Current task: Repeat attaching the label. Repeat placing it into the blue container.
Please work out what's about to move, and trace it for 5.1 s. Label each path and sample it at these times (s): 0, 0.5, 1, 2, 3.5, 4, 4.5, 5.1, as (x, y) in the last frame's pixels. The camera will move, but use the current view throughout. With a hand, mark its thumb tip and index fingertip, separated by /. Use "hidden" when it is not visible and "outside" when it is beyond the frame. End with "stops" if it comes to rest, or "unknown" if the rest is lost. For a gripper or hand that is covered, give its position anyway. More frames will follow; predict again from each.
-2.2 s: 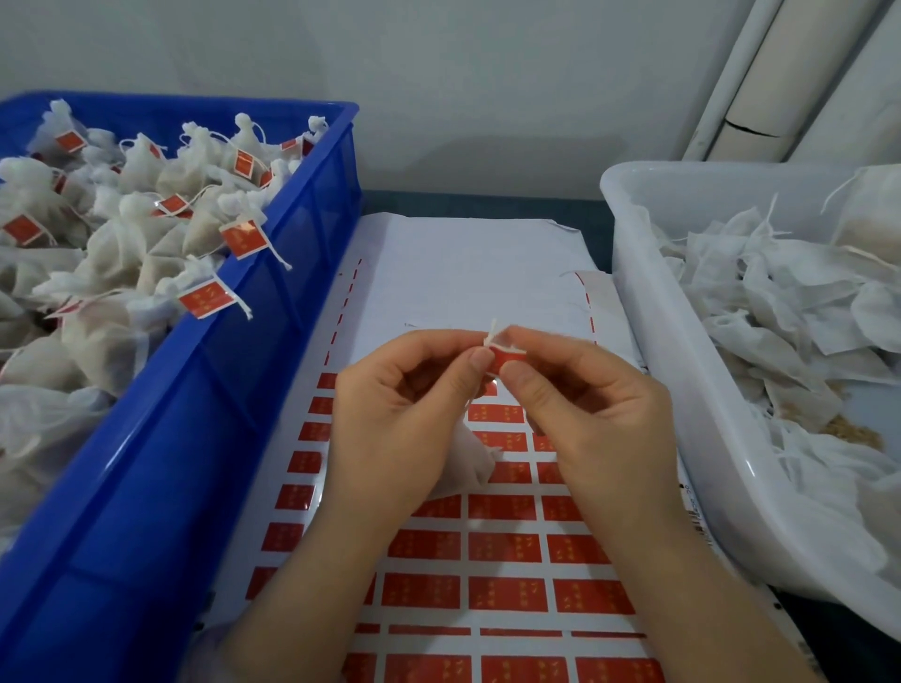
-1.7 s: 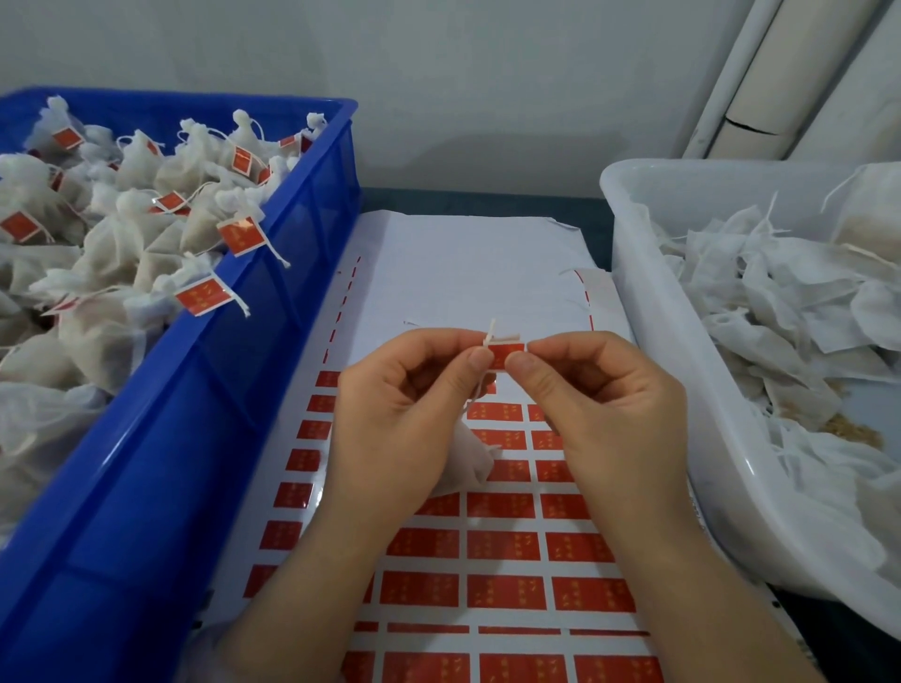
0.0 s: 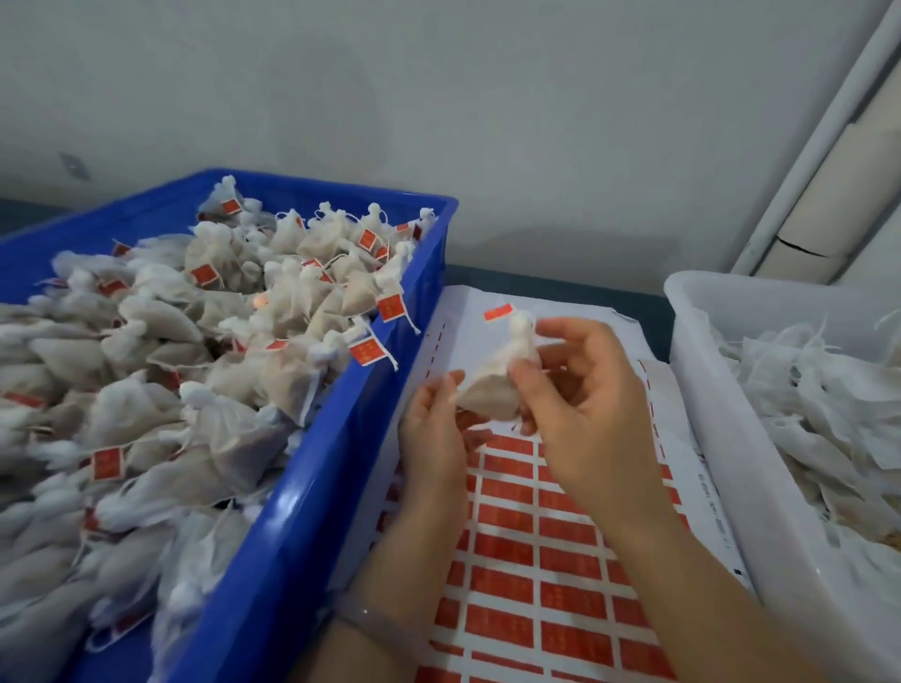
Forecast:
white drawstring tea bag: (496, 386) (341, 295) stops
red label: (498, 313) (374, 279) (384, 284) stops
white drawstring tea bag: hidden hidden hidden hidden (796, 435) (819, 444) (873, 386) (543, 441)
right hand: (512, 349)/(530, 330) (360, 308)/(368, 350) (512, 313)/(513, 289) (892, 594)/(850, 531) (804, 461)/(803, 438) (841, 439)/(828, 419) outside/(894, 317) (581, 420)/(583, 388)

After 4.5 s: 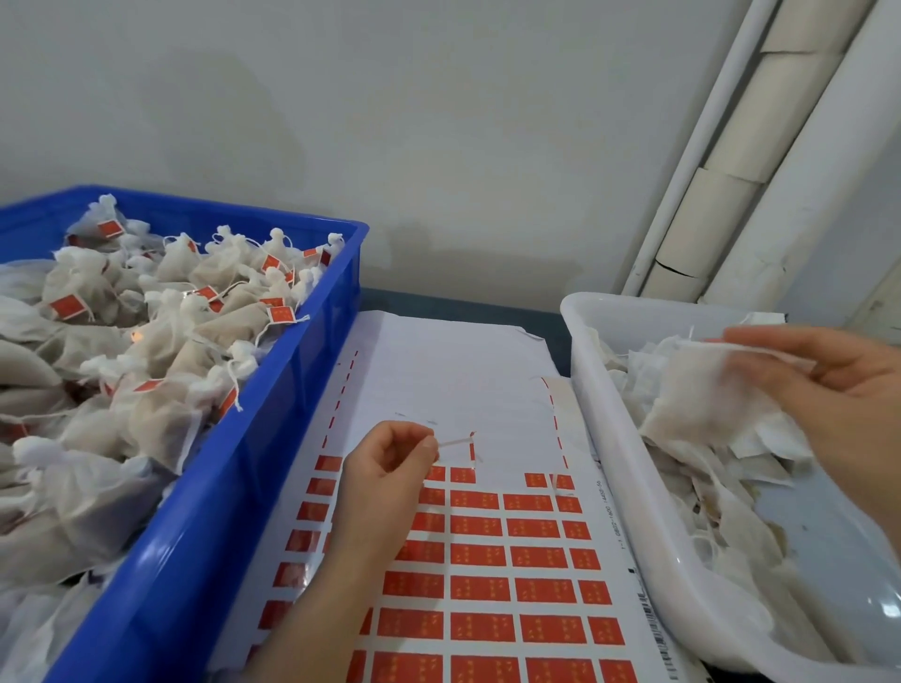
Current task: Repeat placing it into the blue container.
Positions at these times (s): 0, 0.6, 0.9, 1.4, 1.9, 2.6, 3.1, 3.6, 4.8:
white drawstring tea bag: (707, 393) (447, 465) (453, 470) (451, 484) (449, 494) (462, 501) (460, 485) (478, 482) (450, 492)
left hand: (428, 433)/(432, 434) (436, 428)/(440, 432) (437, 429)/(438, 425) (453, 441)/(469, 421) (473, 451)/(483, 438) (404, 404)/(430, 409) (430, 438)/(445, 458) (503, 536)/(531, 534) (464, 444)/(457, 450)
right hand: (734, 353)/(717, 334) (478, 441)/(482, 409) (515, 442)/(502, 436) (463, 453)/(473, 418) (453, 460)/(442, 445) (464, 449)/(467, 449) (478, 438)/(472, 433) (496, 449)/(495, 439) (494, 456)/(465, 468)

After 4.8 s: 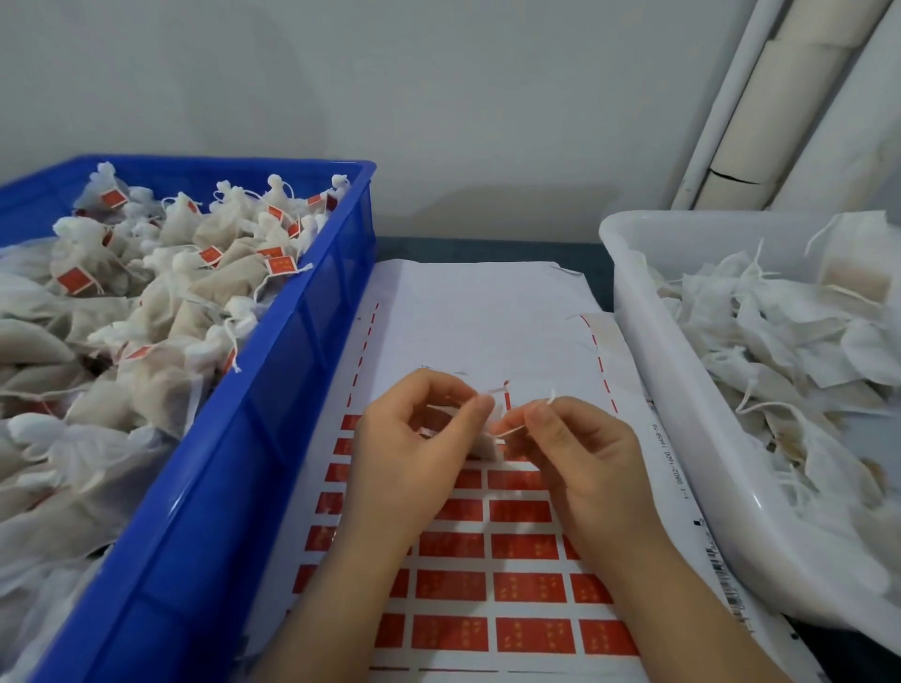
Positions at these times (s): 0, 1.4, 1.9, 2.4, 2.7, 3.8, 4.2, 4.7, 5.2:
white drawstring tea bag: (481, 444) (496, 445) (489, 461) (489, 425) (498, 475) (507, 493) (506, 488) (515, 475) (520, 490)
left hand: (494, 390)/(487, 397) (479, 415)/(505, 390) (484, 397)/(511, 424) (475, 389)/(511, 408) (488, 412)/(515, 418) (532, 429)/(522, 435) (521, 423)/(527, 435) (526, 420)/(547, 390) (527, 422)/(554, 412)
right hand: (529, 402)/(496, 417) (497, 418)/(486, 427) (491, 422)/(482, 433) (473, 441)/(471, 429) (479, 431)/(477, 423) (521, 406)/(493, 415) (520, 394)/(500, 409) (509, 422)/(486, 403) (493, 422)/(492, 393)

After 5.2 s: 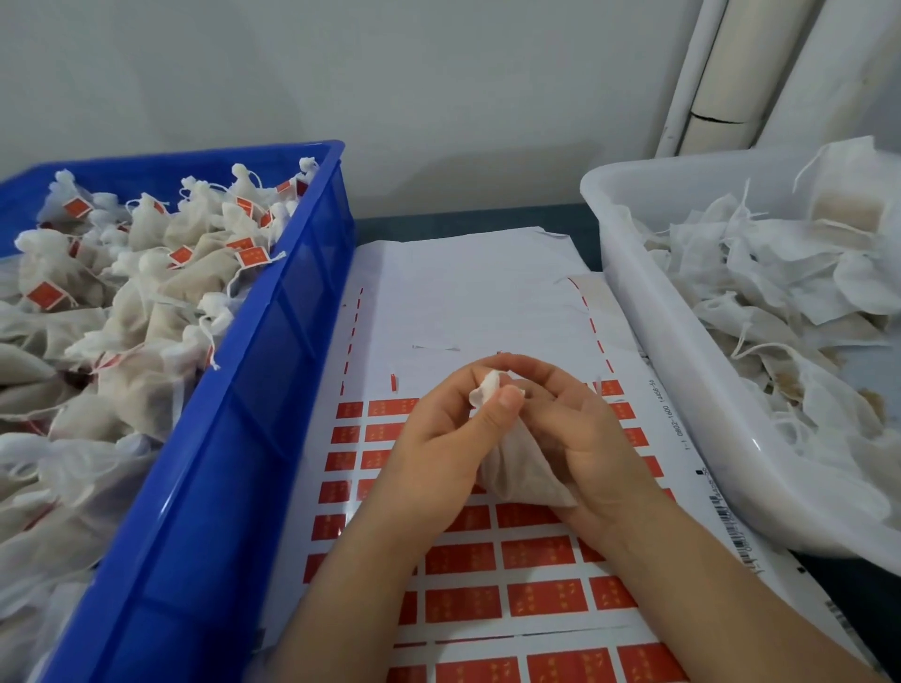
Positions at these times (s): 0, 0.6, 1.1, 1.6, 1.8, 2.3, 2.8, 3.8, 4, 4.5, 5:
white drawstring tea bag: (518, 458) (509, 458) (498, 452) (495, 454) (499, 461) (504, 441) (504, 449) (523, 441) (510, 447) (492, 461) (495, 445)
left hand: (517, 389)/(545, 376) (504, 378)/(516, 401) (493, 371)/(507, 394) (489, 372)/(511, 394) (488, 373)/(512, 389) (469, 369)/(487, 381) (487, 383)/(494, 400) (489, 386)/(503, 375) (490, 386)/(497, 377) (489, 387)/(494, 380) (486, 388)/(498, 385)
right hand: (485, 393)/(482, 364) (504, 396)/(515, 360) (488, 400)/(480, 373) (527, 359)/(502, 359) (474, 408)/(497, 395) (490, 387)/(499, 386) (532, 367)/(527, 342) (512, 384)/(489, 394) (502, 393)/(487, 378) (494, 397)/(483, 398) (502, 393)/(497, 394)

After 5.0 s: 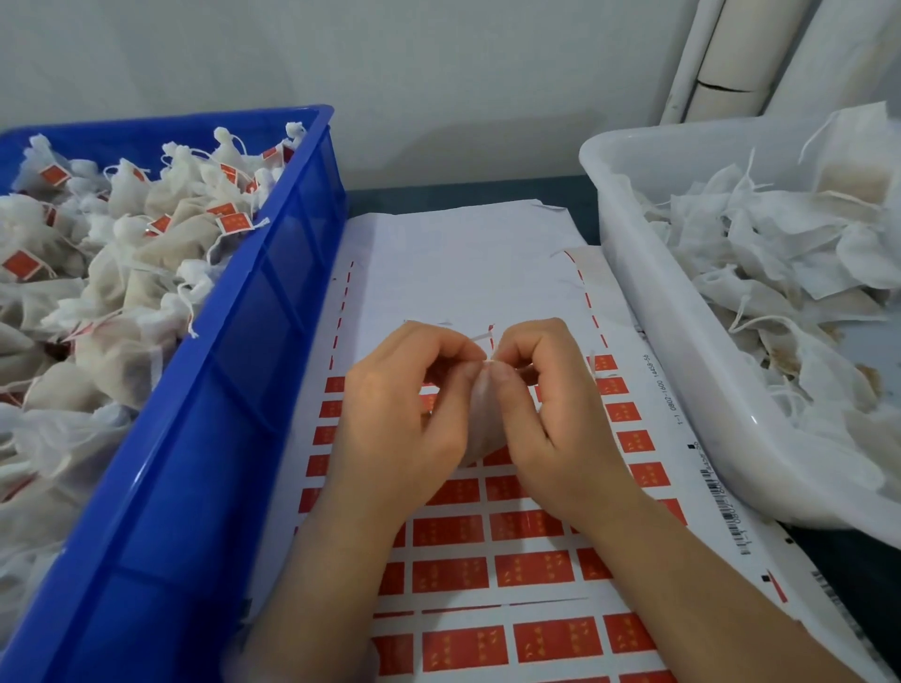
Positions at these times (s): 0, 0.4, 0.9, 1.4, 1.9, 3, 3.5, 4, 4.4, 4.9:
white drawstring tea bag: (484, 417) (491, 418) (490, 422) (495, 415) (496, 422) (493, 439) (495, 447) (472, 462) (387, 387) (411, 421)
left hand: (476, 359)/(488, 356) (476, 364)/(498, 380) (476, 362)/(500, 378) (504, 390)/(507, 356) (488, 422)/(489, 358) (495, 425)/(487, 375) (476, 403)/(483, 403) (484, 387)/(497, 413) (366, 321)/(379, 342) (377, 334)/(390, 340)
right hand: (493, 364)/(488, 366) (490, 355)/(484, 353) (491, 358)/(489, 365) (498, 349)/(490, 363) (489, 353)/(492, 362) (474, 365)/(477, 374) (493, 349)/(487, 363) (519, 329)/(526, 352) (605, 294)/(590, 305) (553, 265)/(543, 257)

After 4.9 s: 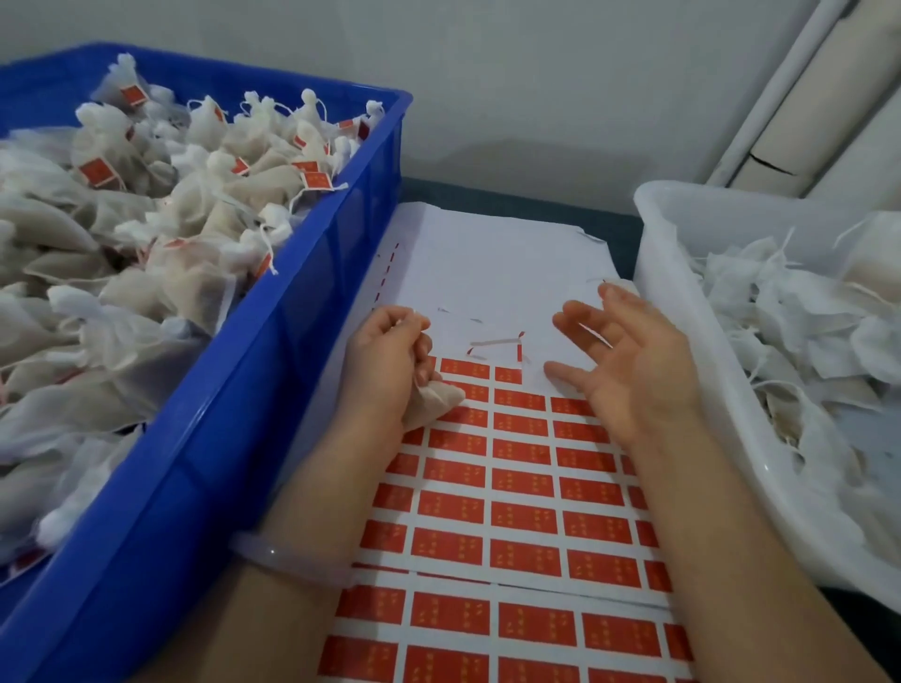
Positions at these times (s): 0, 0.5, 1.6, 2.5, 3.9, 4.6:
white drawstring tea bag: (432, 401) (439, 406) (443, 409) (448, 411) (445, 411) hidden
thin red and white sticker scrap strip: (512, 342) (526, 353) (516, 321) (503, 284) stops
left hand: (419, 314)/(431, 322) (439, 325)/(443, 326) (443, 327)/(451, 331) (443, 326)/(453, 331) (444, 331)/(451, 337) (511, 340)/(485, 333)
right hand: (598, 287)/(590, 279) (522, 341)/(537, 299) (526, 326)/(535, 305) (500, 278)/(495, 271) (506, 350)/(504, 357) (512, 345)/(501, 353)

